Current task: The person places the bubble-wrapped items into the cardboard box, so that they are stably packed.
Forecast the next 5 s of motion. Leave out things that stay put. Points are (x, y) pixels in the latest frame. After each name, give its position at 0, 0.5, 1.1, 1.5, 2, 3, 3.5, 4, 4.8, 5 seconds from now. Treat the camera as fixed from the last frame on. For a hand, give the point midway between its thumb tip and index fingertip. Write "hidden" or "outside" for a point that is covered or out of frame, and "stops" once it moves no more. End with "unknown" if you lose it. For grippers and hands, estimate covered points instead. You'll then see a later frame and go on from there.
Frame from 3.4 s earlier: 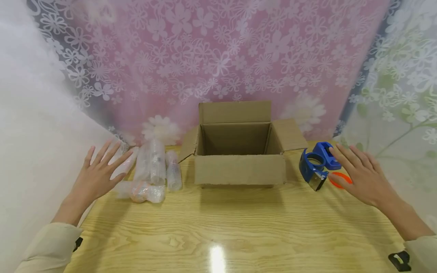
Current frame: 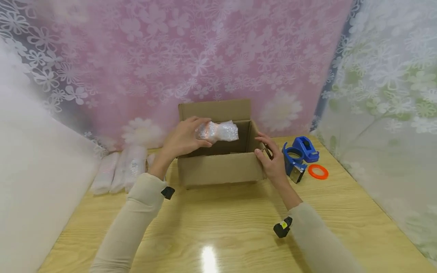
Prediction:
short bubble-wrapped item with orange band: (216, 132) (224, 141) (223, 150) (223, 151) hidden hidden hidden hidden hidden hidden
pink bubble-wrapped tube: (105, 174) (105, 174) (105, 174) (105, 174) (105, 174) (105, 174) (105, 174) (110, 170) (111, 157) (115, 150)
left hand: (216, 133) (223, 143) (221, 149) (219, 150) (224, 144) (139, 148) (112, 163) (109, 172) (108, 163) (110, 157)

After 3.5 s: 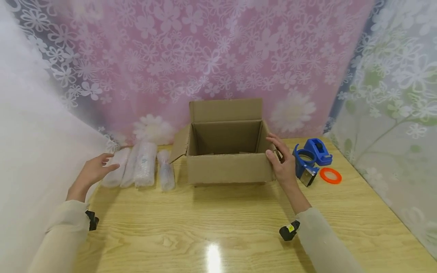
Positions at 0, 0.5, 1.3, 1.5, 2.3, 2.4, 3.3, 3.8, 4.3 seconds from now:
pink bubble-wrapped tube: (116, 167) (120, 167) (122, 154) (125, 148) (167, 127) (175, 127) (232, 136) (235, 144) (233, 148)
left hand: (124, 159) (121, 168) (120, 159) (122, 153) (162, 133) (170, 132) (224, 137) (229, 144) (229, 147)

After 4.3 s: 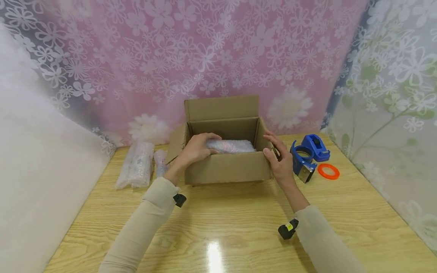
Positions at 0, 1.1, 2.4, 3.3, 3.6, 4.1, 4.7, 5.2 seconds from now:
pink bubble-wrapped tube: (229, 146) (217, 151) stops
wide white bubble-wrapped item with dark print: (142, 164) (142, 164) (142, 164) (143, 161) (140, 154) (141, 130) (164, 124) (191, 122)
left hand: (225, 145) (216, 132) (152, 148) (148, 162) (144, 155) (143, 135) (161, 129) (186, 127)

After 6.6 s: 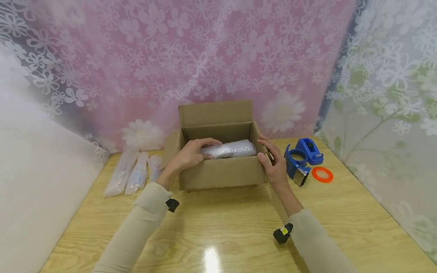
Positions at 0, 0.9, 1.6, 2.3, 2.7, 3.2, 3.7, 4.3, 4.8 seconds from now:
wide white bubble-wrapped item with dark print: (229, 149) (222, 156) stops
small bubble-wrapped bottle with pink top: (154, 169) (154, 169) (154, 169) (154, 169) (157, 178) (150, 162) (160, 128) (220, 136) (225, 144)
left hand: (222, 151) (219, 144) (162, 148) (161, 168) (164, 167) (156, 158) (162, 132) (216, 137) (222, 146)

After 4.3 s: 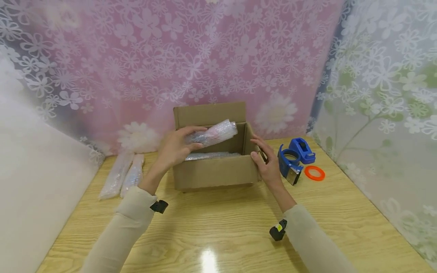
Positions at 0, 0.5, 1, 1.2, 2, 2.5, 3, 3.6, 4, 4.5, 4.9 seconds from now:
small bubble-wrapped bottle with pink top: (212, 135) (217, 143) (219, 150) (219, 152) (216, 156) stops
bubble-wrapped bottle with blue print: (133, 175) (133, 175) (133, 175) (133, 175) (133, 175) (133, 175) (133, 175) (131, 175) (142, 175) (145, 173) (141, 156)
left hand: (210, 138) (216, 147) (217, 151) (217, 150) (209, 138) (164, 135) (143, 157) (143, 168) (149, 174) (151, 175) (144, 160)

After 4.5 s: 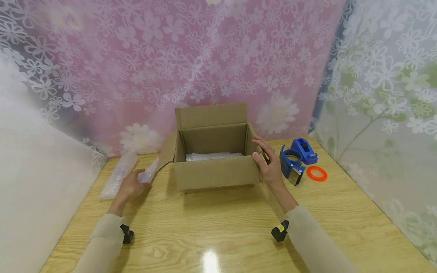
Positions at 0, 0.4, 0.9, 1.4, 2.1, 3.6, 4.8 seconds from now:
bubble-wrapped bottle with blue print: (147, 174) (143, 156) (157, 136) (186, 133) (216, 138) (214, 150) (214, 150)
left hand: (153, 176) (146, 161) (154, 143) (181, 137) (210, 140) (208, 136) (128, 173)

